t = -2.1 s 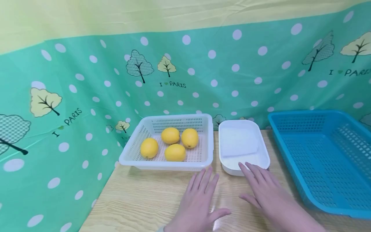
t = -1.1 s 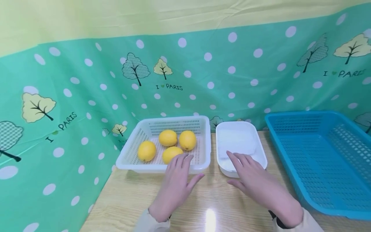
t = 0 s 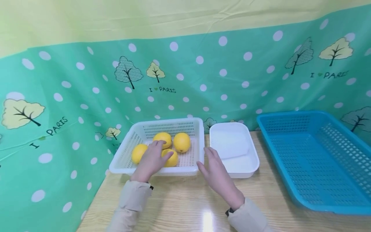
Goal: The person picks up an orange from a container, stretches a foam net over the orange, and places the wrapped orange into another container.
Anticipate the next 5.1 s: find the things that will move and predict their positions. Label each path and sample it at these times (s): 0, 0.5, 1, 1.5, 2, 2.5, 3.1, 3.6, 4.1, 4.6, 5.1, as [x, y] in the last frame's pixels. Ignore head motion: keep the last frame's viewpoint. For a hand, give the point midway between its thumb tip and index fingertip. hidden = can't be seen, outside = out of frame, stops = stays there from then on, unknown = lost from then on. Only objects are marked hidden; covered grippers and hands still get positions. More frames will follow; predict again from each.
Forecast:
orange: [169, 158] [170, 158] [172, 157] [171, 150] [172, 146] [181, 156] [195, 189] [210, 212] [213, 219] stops
left hand: [167, 149] [168, 152] [172, 155] [170, 148] [172, 146] [180, 156] [199, 192] [213, 218] [217, 224] stops
right hand: [199, 156] [198, 157] [198, 157] [197, 156] [197, 156] [197, 156] [197, 155] [197, 155] [196, 155] [198, 155] [219, 148]

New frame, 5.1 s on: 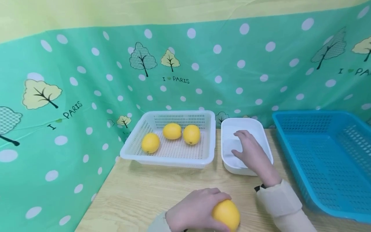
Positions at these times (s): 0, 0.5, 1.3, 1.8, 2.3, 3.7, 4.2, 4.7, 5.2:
white foam net sleeve: [239, 145] [239, 145] [237, 148] [238, 146] [232, 149] [219, 164] [206, 161] [203, 160] [203, 157]
left hand: [229, 219] [230, 217] [231, 217] [232, 218] [232, 219] [217, 180] [213, 176] [208, 168] [208, 170]
right hand: [232, 144] [234, 149] [236, 147] [246, 142] [236, 144] [222, 151] [218, 154] [214, 175] [214, 173]

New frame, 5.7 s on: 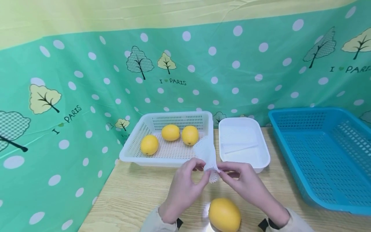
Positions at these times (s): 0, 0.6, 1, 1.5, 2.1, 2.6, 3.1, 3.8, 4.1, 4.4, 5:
orange: [224, 215] [224, 215] [224, 215] [224, 215] [224, 215] [225, 214] [224, 214] [227, 211] [228, 208] [228, 209] [224, 199]
white foam net sleeve: [208, 157] [209, 157] [210, 157] [207, 158] [206, 172] [207, 180] [208, 183] [213, 187] [214, 186] [214, 186] [217, 181]
left hand: [207, 171] [201, 166] [201, 167] [199, 171] [205, 186] [208, 197] [210, 209] [213, 212] [213, 210] [214, 210] [214, 202]
right hand: [215, 172] [222, 166] [221, 164] [218, 168] [212, 185] [210, 201] [214, 207] [220, 205] [221, 201] [221, 201] [218, 192]

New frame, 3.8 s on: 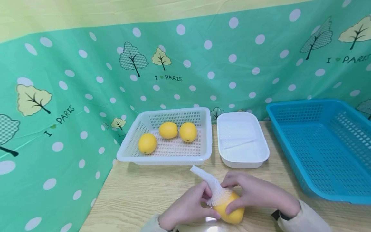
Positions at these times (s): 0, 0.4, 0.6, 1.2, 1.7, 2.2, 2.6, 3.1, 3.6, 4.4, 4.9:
orange: [228, 208] [229, 205] [229, 205] [225, 196] [228, 194] [230, 188] [231, 186] [231, 186] [232, 187] [234, 187] [236, 184]
white foam net sleeve: [213, 184] [214, 183] [215, 183] [218, 177] [221, 177] [232, 169] [234, 166] [233, 166] [235, 168] [238, 168] [238, 165]
left hand: [214, 209] [214, 208] [215, 208] [214, 199] [216, 197] [221, 193] [223, 184] [229, 181] [231, 182] [235, 182] [233, 180]
right hand: [221, 202] [222, 198] [221, 198] [218, 189] [221, 188] [226, 187] [227, 186] [226, 187] [232, 182] [230, 176] [231, 172]

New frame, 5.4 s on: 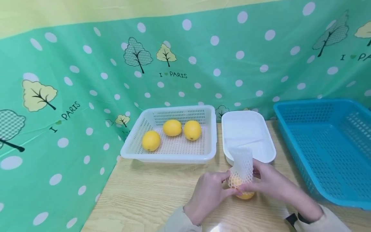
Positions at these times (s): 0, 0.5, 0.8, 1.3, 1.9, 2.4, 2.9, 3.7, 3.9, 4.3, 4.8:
orange: [242, 185] [239, 187] [235, 190] [237, 189] [240, 189] [239, 189] [241, 189] [239, 186] stops
white foam net sleeve: [242, 168] [236, 173] [234, 176] [243, 181] [245, 182] [242, 182] [242, 183] [240, 182] [240, 182] [238, 183] [238, 185]
left hand: [237, 183] [232, 183] [227, 188] [231, 193] [237, 190] [235, 190] [234, 192] [234, 186] [234, 186] [232, 189] [230, 192]
right hand: [237, 175] [239, 181] [235, 182] [236, 191] [238, 193] [237, 193] [238, 192] [240, 185] [239, 186] [239, 190] [240, 190]

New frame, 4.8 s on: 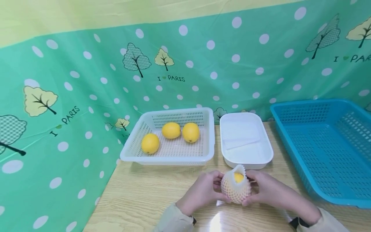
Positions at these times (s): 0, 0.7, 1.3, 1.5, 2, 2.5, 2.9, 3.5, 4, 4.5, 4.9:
orange: [236, 186] [235, 185] [235, 185] [234, 183] [232, 180] [230, 170] [229, 169] [230, 168] [235, 175] [240, 175] [246, 173]
white foam net sleeve: [236, 185] [235, 185] [235, 185] [234, 183] [233, 180] [231, 170] [230, 170] [231, 169] [236, 176] [241, 176] [247, 173]
left hand: [229, 192] [231, 187] [231, 187] [233, 186] [231, 179] [220, 164] [219, 166] [220, 166] [227, 172] [223, 172] [224, 173]
right hand: [238, 190] [233, 186] [232, 185] [231, 185] [231, 181] [233, 174] [236, 170] [236, 169] [234, 177] [238, 177] [245, 174]

